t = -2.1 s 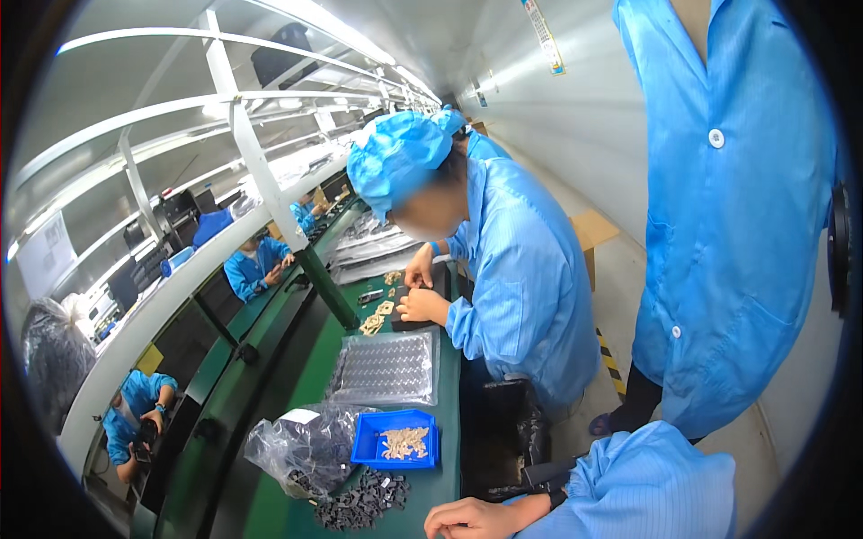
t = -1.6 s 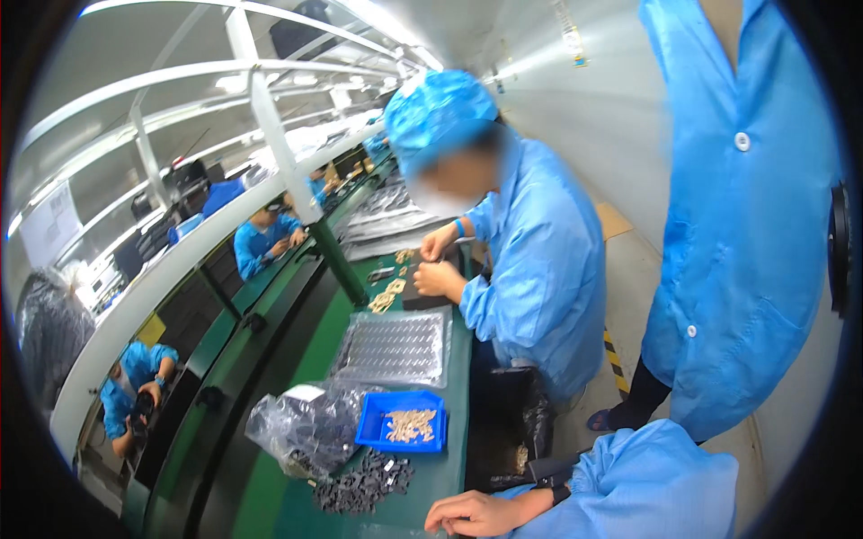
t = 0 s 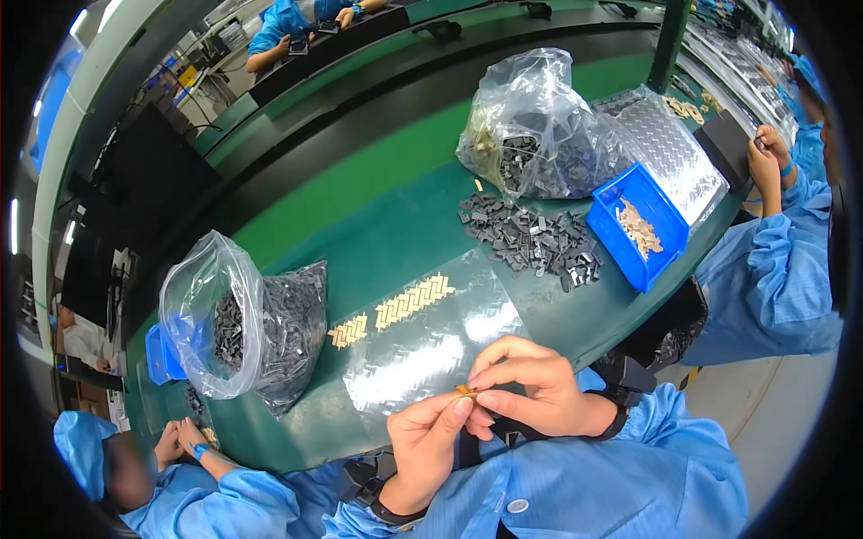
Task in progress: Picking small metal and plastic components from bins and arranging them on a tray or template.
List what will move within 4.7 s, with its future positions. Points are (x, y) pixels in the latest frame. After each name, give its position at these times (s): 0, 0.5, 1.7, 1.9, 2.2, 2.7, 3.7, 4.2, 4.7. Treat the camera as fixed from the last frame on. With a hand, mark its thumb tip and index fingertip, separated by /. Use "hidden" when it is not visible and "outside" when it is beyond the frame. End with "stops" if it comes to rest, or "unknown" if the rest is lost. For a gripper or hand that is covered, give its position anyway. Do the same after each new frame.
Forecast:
small black adhesive strip: (467, 391) (469, 390) (465, 358) (460, 363) (466, 366) hidden hidden (512, 369) (541, 300)
left hand: (459, 404)/(479, 400) (466, 402)/(462, 379) (462, 372)/(461, 359) (457, 375)/(456, 362) (460, 372)/(461, 367) (472, 423)/(478, 413) (501, 428)/(526, 418) (506, 394)/(509, 390) (447, 240)/(443, 225)
right hand: (483, 404)/(473, 390) (480, 394)/(483, 384) (474, 369)/(477, 363) (469, 366)/(466, 360) (471, 372)/(463, 366) (492, 418)/(480, 414) (673, 210)/(680, 211) (528, 383)/(529, 377) (542, 313)/(549, 307)

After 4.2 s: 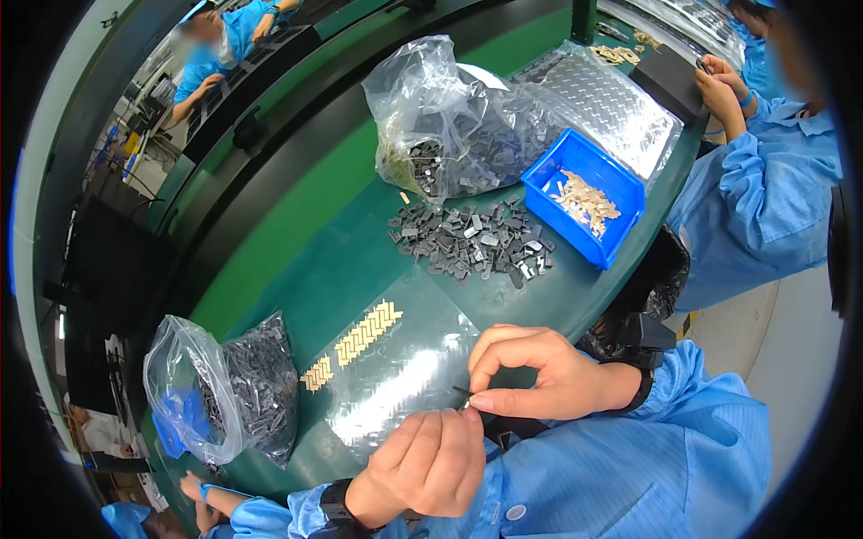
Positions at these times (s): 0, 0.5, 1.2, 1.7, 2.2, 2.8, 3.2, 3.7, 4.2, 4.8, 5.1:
small black adhesive strip: (461, 392) (489, 306) (492, 300) (469, 308) (397, 334) (437, 376) (432, 387) stops
small dark gray plastic piece: hidden hidden (379, 240) (403, 279) (400, 390) (412, 403) (428, 401) (432, 401) stops
left hand: (462, 417)/(462, 415) (383, 264)/(375, 250) (368, 248)/(366, 243) (389, 270)/(397, 273) (387, 379)/(401, 373) (398, 418)/(399, 385) (425, 418)/(416, 384) (433, 417)/(424, 388) (436, 418)/(428, 390) stops
right hand: (480, 405)/(482, 397) (494, 319)/(500, 311) (495, 314)/(501, 307) (476, 320)/(479, 314) (446, 343)/(406, 333) (447, 386)/(444, 375) (444, 396)/(442, 395) (445, 398)/(443, 395) (443, 399)/(451, 398) stops

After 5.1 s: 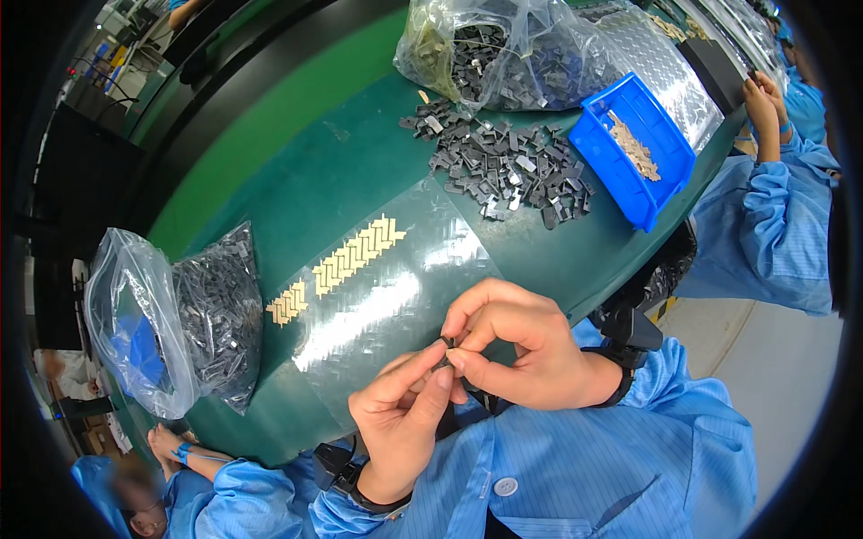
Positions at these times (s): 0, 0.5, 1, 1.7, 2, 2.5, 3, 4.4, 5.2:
small dark gray plastic piece: (444, 361) (444, 361) (445, 362) (436, 360) (436, 361) (452, 384) hidden hidden hidden
left hand: (445, 376)/(440, 342) (445, 376)/(443, 343) (440, 373)/(444, 347) (432, 371)/(431, 342) (437, 376)/(418, 326) (451, 396)/(441, 340) (446, 385)/(442, 351) (220, 316)/(186, 273) (159, 414)/(142, 388)
right hand: (456, 362)/(466, 361) (456, 361)/(466, 361) (457, 363)/(467, 364) (454, 360)/(458, 358) (452, 366)/(453, 346) (471, 385)/(472, 381) (448, 373)/(464, 378) (536, 212)/(552, 215) (526, 243)/(530, 235)

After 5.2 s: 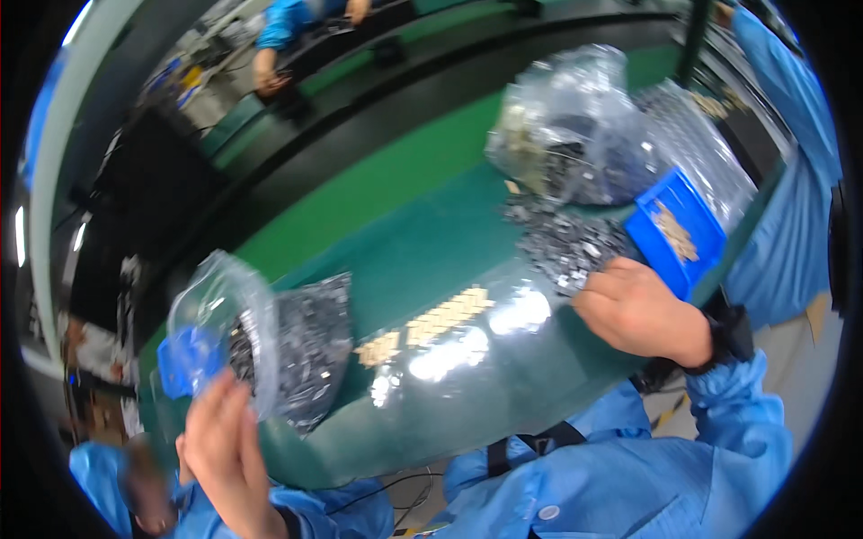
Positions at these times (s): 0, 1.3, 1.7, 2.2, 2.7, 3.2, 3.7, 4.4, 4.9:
small black adhesive strip: hidden hidden hidden hidden hidden hidden (503, 311) (526, 399) (528, 401)
left hand: (247, 418)/(239, 393) (469, 316)/(470, 300) (466, 314)/(468, 305) (464, 309)/(472, 290) (461, 301)/(464, 266) (471, 305)/(474, 268) (489, 328)/(483, 284) (514, 416)/(520, 402) (530, 428)/(532, 414)
right hand: (591, 317)/(596, 310) (485, 313)/(482, 295) (485, 312)/(475, 297) (485, 302)/(489, 296) (483, 297)/(482, 282) (489, 310)/(494, 301) (517, 305)/(514, 300) (537, 401)/(534, 389) (554, 419)/(557, 414)

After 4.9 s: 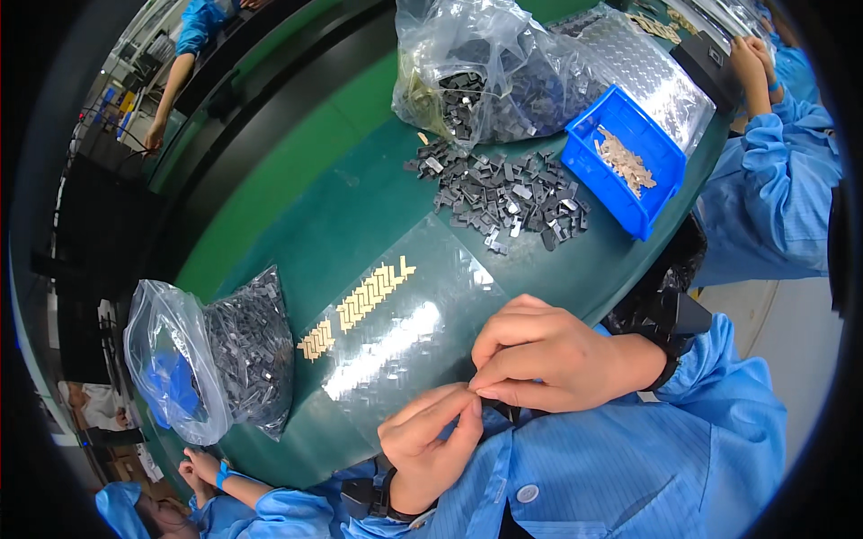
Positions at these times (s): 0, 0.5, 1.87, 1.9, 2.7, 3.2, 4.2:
small black adhesive strip: (458, 377) (461, 378) hidden hidden (487, 390) (538, 248) (471, 381)
left hand: (474, 403)/(472, 388) (455, 392)/(466, 378) (406, 405)/(406, 390) (403, 405)/(405, 392) (469, 412)/(489, 409) (475, 287)/(469, 256) (457, 404)/(463, 386)
right hand: (490, 395)/(492, 388) (486, 384)/(476, 375) (582, 244)/(575, 238) (604, 217)/(600, 212) (502, 391)/(499, 378) (548, 256)/(550, 253) (477, 410)/(472, 374)

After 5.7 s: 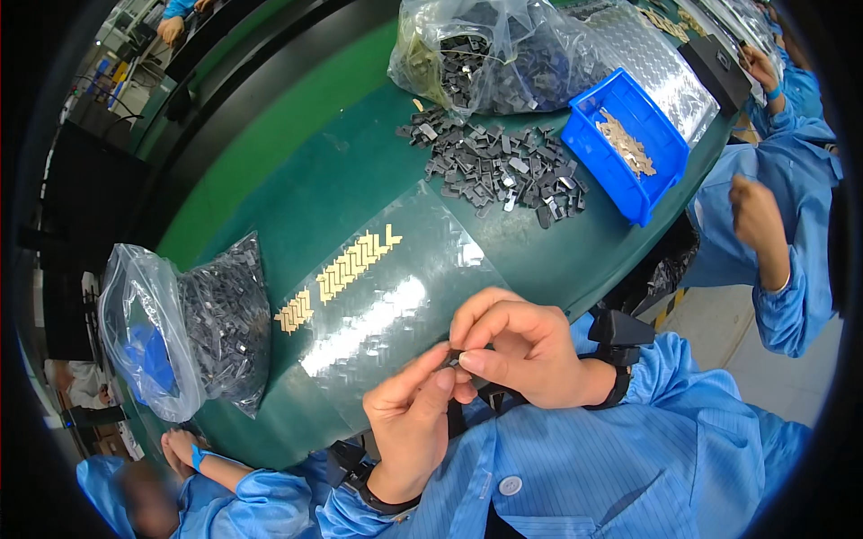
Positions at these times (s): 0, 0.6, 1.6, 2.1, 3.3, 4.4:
left hand: (446, 379)/(437, 343) (449, 375)/(437, 344) (443, 375)/(440, 349) (437, 379)/(439, 362) (445, 368)/(455, 333) (153, 369)/(133, 348)
right hand: (469, 366)/(466, 356) (463, 361)/(467, 356) (457, 370)/(467, 361) (457, 366)/(462, 352) (467, 357)/(468, 353) (456, 273)/(482, 265)

